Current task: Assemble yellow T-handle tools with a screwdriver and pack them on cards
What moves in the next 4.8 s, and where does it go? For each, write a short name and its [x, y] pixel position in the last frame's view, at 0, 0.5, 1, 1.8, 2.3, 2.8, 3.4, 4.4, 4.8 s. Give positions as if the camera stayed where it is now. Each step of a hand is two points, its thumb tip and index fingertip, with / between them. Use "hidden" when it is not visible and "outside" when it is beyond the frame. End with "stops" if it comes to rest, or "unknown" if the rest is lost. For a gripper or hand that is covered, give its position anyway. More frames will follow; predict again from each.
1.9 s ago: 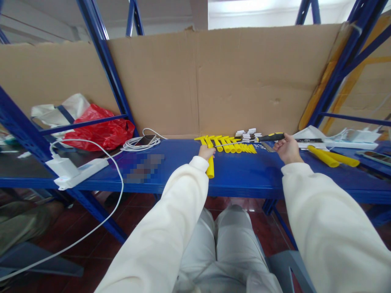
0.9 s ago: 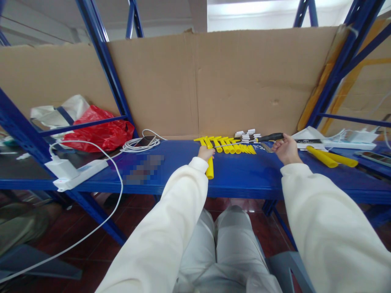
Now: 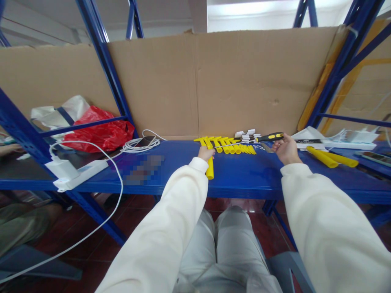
black and yellow screwdriver: [263, 138] [263, 138] [266, 140] [242, 151] [242, 154] [239, 156] stops
left hand: [215, 153]/[216, 149] [215, 153]/[216, 149] [214, 152]/[216, 149] [214, 151]/[215, 147] [215, 149]/[210, 138] [216, 156]/[216, 144] [218, 158]/[220, 147] [219, 158]/[225, 148] [220, 156]/[226, 147]
right hand: [281, 126]/[281, 138] [283, 123]/[280, 137] [282, 128]/[282, 136] [252, 148]/[257, 148] [250, 157]/[254, 151] [264, 149]/[264, 147] [260, 151]/[253, 149] unknown

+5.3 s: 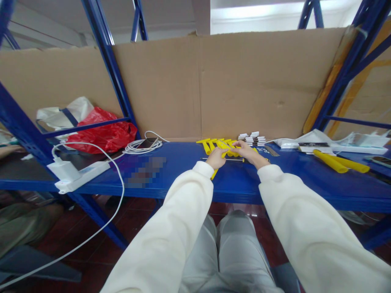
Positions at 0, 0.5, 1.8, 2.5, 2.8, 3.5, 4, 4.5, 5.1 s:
left hand: [223, 159]/[231, 151] [225, 160]/[232, 153] [224, 159]/[232, 152] [224, 160]/[232, 152] [224, 160]/[233, 152] [223, 156]/[229, 146] [223, 161]/[230, 146] [223, 153]/[223, 138] [228, 152]/[221, 137]
right hand: [229, 150]/[232, 146] [231, 152]/[235, 147] [231, 151]/[233, 152] [231, 150]/[232, 153] [232, 151]/[232, 152] [232, 146]/[233, 150] [231, 145]/[233, 149] [268, 149]/[267, 149] [265, 153]/[265, 150]

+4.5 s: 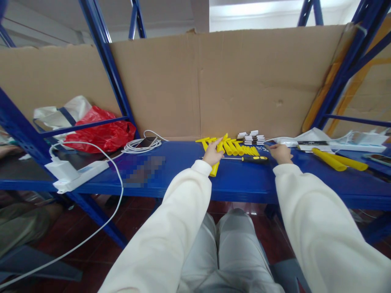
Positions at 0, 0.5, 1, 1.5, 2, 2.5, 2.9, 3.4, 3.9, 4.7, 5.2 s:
right hand: [267, 148]/[266, 148] [264, 152]/[264, 149] [265, 153]/[266, 154] [265, 155]/[265, 151] [266, 156]/[267, 152] [263, 154]/[262, 153] [253, 139]/[259, 138] [225, 139]/[233, 137] [225, 142]/[233, 140] [227, 141]/[233, 140] [259, 164]/[256, 159]

